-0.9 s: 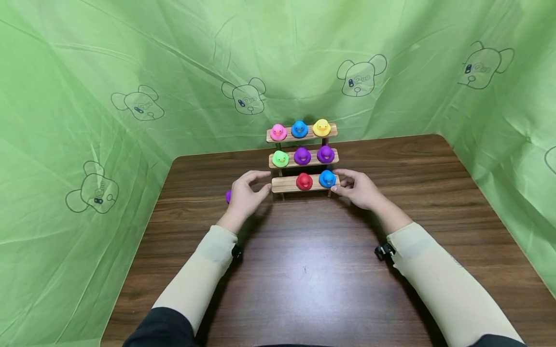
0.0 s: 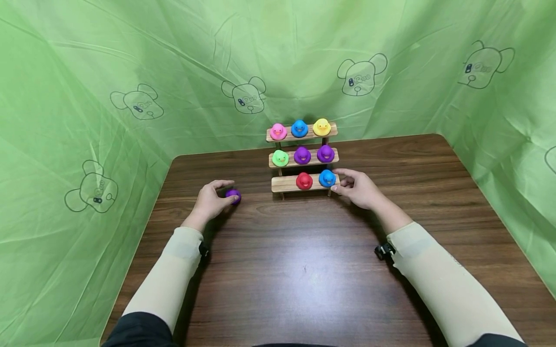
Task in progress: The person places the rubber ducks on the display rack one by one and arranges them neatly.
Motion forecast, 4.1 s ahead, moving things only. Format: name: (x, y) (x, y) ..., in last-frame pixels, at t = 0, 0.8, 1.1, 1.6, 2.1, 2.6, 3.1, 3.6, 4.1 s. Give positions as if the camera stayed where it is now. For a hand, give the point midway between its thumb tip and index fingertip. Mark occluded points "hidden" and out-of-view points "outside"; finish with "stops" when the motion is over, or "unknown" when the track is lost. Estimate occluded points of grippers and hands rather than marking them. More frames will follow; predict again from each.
purple rubber duck: (234, 197) (233, 195) (233, 194) (235, 191) (246, 185) (261, 183) (277, 181) (284, 182) (284, 182)
left hand: (232, 189) (230, 194) (230, 193) (233, 189) (244, 185) (259, 183) (275, 181) (282, 182) (283, 181)

